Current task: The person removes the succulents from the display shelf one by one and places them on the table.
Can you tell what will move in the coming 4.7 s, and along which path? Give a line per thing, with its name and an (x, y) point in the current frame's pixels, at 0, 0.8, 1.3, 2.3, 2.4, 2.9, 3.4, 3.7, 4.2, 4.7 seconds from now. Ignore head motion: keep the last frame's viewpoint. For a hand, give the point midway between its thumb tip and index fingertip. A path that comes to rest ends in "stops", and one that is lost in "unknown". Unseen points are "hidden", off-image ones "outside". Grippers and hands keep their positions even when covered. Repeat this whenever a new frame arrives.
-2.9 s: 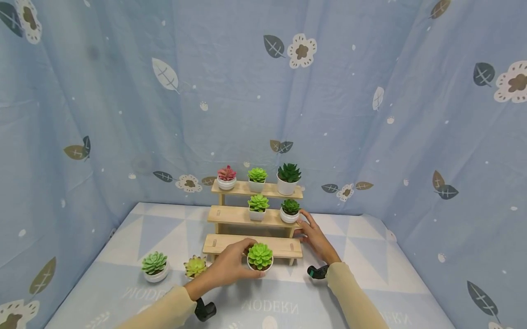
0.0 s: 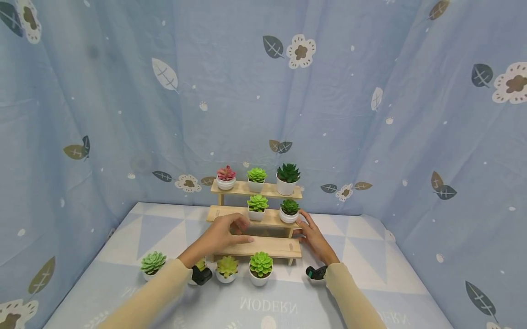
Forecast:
light green succulent in square white pot: (257, 207) (257, 207) (258, 207) (256, 208) (257, 208) (258, 211) (262, 218) (265, 222) (274, 236) (281, 246)
left hand: (249, 233) (248, 210) (251, 207) (250, 208) (251, 208) (253, 212) (256, 218) (260, 224) (267, 238) (276, 248)

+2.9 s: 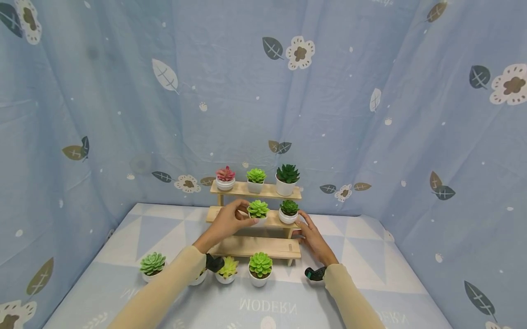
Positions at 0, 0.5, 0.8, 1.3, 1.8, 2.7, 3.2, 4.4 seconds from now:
light green succulent in square white pot: (258, 212) (261, 218) (265, 223) (273, 237) (281, 247) (290, 256) (291, 263) (290, 272)
left hand: (252, 213) (255, 219) (259, 225) (266, 238) (275, 248) (286, 258) (286, 266) (285, 275)

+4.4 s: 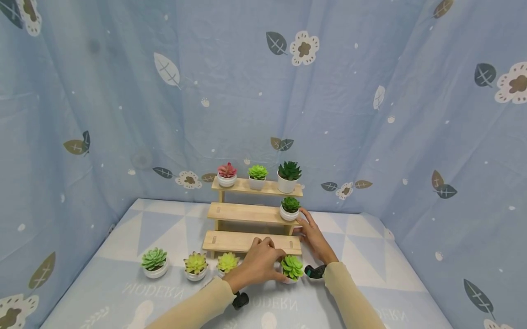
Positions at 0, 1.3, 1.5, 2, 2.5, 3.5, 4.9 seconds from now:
small dark green succulent in ribbed white pot: (290, 208) (290, 208) (290, 208) (290, 208) (290, 208) (290, 208) (277, 207)
left hand: (286, 271) (284, 236) (282, 224) (283, 211) (286, 209) (287, 208) (275, 206)

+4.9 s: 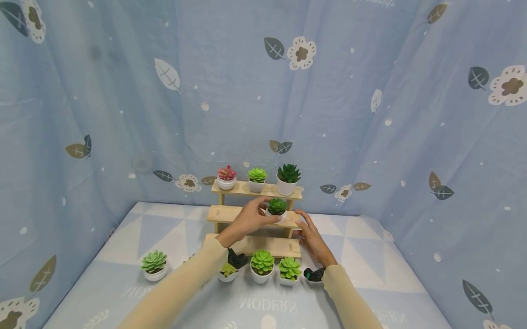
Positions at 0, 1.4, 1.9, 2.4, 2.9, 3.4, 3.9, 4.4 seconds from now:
small dark green succulent in ribbed white pot: (277, 209) (245, 223) (226, 234) (207, 244) (191, 253) (179, 262) (169, 271) (163, 282)
left hand: (275, 208) (245, 222) (227, 232) (207, 241) (191, 252) (180, 260) (169, 269) (162, 281)

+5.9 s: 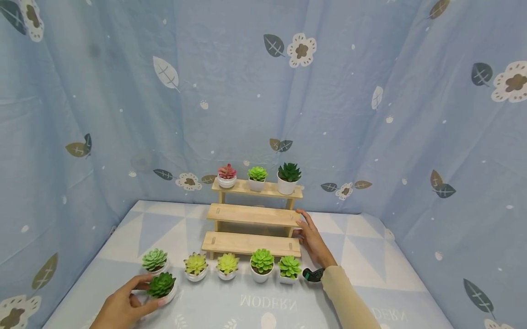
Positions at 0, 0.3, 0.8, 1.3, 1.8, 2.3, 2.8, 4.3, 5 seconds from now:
left hand: (157, 288) (151, 280) (160, 246) (178, 221) (193, 204) (196, 188) (205, 183) (217, 180) (222, 176)

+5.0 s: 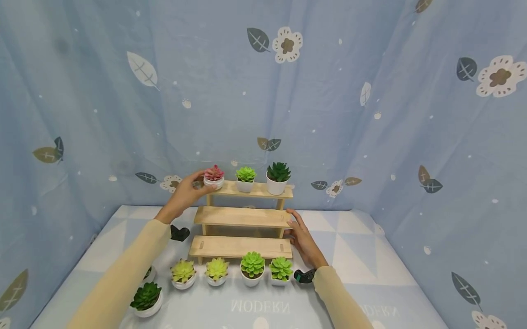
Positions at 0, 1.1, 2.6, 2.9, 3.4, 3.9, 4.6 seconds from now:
red succulent in white pot: (214, 177) (212, 179) (204, 196) (202, 203) (196, 212) (193, 224) (188, 245)
left hand: (209, 178) (209, 177) (203, 196) (201, 202) (196, 211) (192, 225) (188, 245)

